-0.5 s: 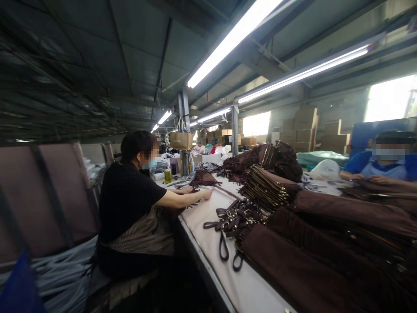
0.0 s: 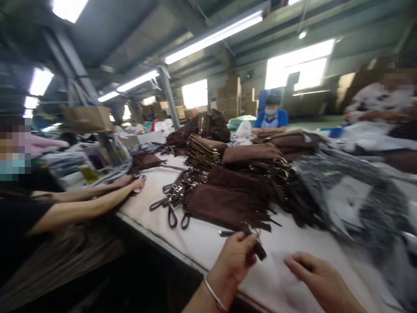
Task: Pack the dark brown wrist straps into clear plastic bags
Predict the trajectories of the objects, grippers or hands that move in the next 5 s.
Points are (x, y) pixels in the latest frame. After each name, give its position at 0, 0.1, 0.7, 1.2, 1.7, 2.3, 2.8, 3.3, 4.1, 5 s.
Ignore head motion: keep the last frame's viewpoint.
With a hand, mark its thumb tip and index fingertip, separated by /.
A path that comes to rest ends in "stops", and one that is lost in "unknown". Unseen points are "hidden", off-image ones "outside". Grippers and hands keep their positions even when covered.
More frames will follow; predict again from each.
dark brown wrist strap: (257, 247) (265, 242) (269, 241) (271, 251) (281, 273) (281, 269) (279, 268) (282, 272) (283, 276) (270, 294)
clear plastic bag: hidden (295, 286) (305, 304) (297, 304) outside (279, 271) (277, 268) (280, 272) (282, 276) (270, 292)
left hand: (261, 241)/(260, 241) (266, 235)/(264, 231) (272, 239)/(272, 239) (277, 256)/(276, 259) (258, 230)/(259, 229) (257, 235)/(257, 237) (247, 232)/(247, 230) (246, 237)/(250, 231) (245, 236)/(250, 233) (246, 229)/(247, 229)

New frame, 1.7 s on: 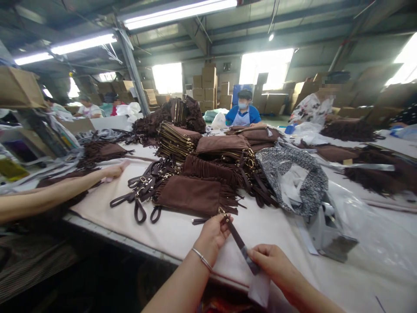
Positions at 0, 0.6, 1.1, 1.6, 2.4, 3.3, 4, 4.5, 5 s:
dark brown wrist strap: (242, 248) (243, 245) (241, 244) (243, 247) (244, 250) (233, 268) (224, 258) (209, 270) (202, 278)
clear plastic bag: (259, 283) (241, 247) (239, 245) (242, 248) (243, 250) (234, 266) (226, 264) (209, 272) (202, 278)
left hand: (226, 214)/(226, 214) (224, 219)/(224, 221) (216, 218)/(216, 216) (214, 223)/(218, 217) (213, 222)/(218, 219) (215, 215)/(216, 215) (224, 238)/(226, 249) (218, 235)/(217, 240) (204, 242)/(203, 247)
right hand: (246, 249)/(252, 263) (226, 212)/(228, 224) (224, 213)/(228, 225) (228, 216)/(232, 228) (221, 214)/(223, 227) (227, 249)/(229, 246) (220, 230)/(226, 233) (225, 221)/(226, 222) (217, 219)/(218, 219)

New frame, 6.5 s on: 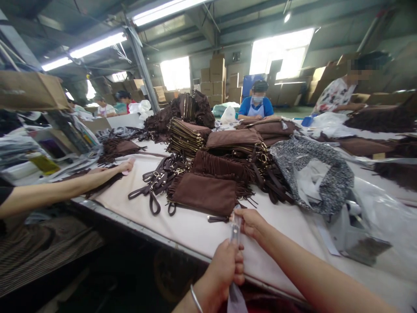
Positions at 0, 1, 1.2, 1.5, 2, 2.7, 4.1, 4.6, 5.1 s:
dark brown wrist strap: (234, 265) (222, 272) (229, 270) (225, 275) (227, 273) (222, 278) hidden (233, 260) (236, 251)
clear plastic bag: (235, 265) (222, 275) (228, 272) (224, 277) (227, 275) (221, 280) (233, 231) (237, 235) (238, 233)
left hand: (237, 236)/(241, 246) (231, 233)/(230, 236) (242, 225)/(244, 234) (235, 231)/(237, 235) (236, 231)/(239, 239) (237, 234)/(238, 239) (240, 239)/(238, 243) (244, 231)/(241, 240) unknown
right hand: (234, 210)/(234, 211) (234, 214)/(235, 214) (235, 214)/(236, 215) (236, 210)/(237, 213) (236, 210)/(235, 212) (242, 208)/(244, 213) unknown

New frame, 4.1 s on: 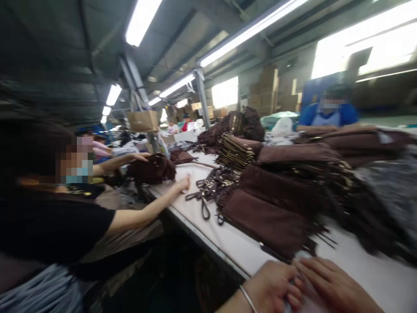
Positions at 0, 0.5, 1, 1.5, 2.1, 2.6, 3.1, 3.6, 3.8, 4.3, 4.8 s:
dark brown wrist strap: hidden (299, 300) (303, 291) (307, 282) (293, 285) (292, 284) (293, 288) outside outside stops
clear plastic bag: (298, 263) (303, 271) (306, 269) (309, 267) (298, 277) (296, 274) (296, 283) outside outside stops
left hand: (310, 277)/(306, 280) (315, 270)/(311, 281) unknown

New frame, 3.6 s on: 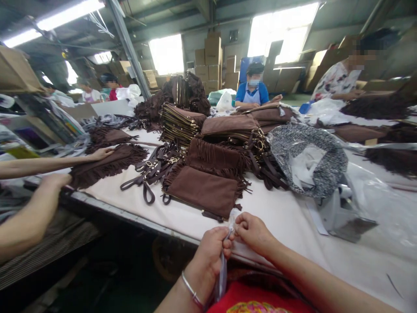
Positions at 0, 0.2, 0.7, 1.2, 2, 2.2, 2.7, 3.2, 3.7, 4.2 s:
dark brown wrist strap: (223, 265) (223, 264) (225, 264) (225, 263) (229, 264) (228, 265) (226, 267) (227, 256) (228, 246) (229, 261)
clear plastic bag: (223, 261) (224, 259) (227, 257) (226, 258) (228, 262) (227, 264) (225, 265) (230, 227) (229, 242) (230, 258)
left hand: (232, 230)/(231, 232) (232, 229)/(231, 232) (231, 226)/(230, 230) (229, 230)/(231, 235) (226, 227)/(228, 241) (231, 226)/(231, 239) (231, 227)/(228, 236) (230, 234)/(238, 238) (232, 241)/(232, 244) (237, 238)/(234, 247)
right hand: (239, 229)/(236, 226) (241, 232)/(237, 225) (242, 229)/(237, 223) (235, 232)/(234, 228) (234, 228)/(235, 234) (235, 230)/(235, 234) (230, 233)/(234, 242) (231, 238)/(234, 246) (233, 229)/(234, 239) (235, 229)/(239, 240)

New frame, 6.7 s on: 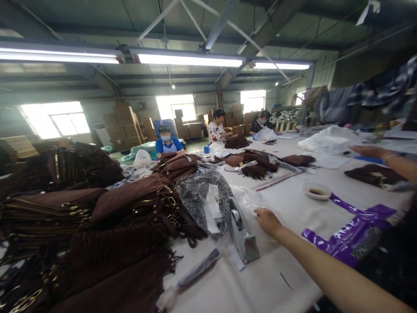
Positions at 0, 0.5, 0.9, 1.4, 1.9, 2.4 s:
brown fringed pouch: (127, 294) (127, 294) outside outside outside outside
clear plastic bag: (254, 204) (256, 208) (247, 214) outside outside outside
right hand: (259, 215)/(255, 214) (260, 216)/(260, 219) (256, 226)/(257, 231) outside outside outside

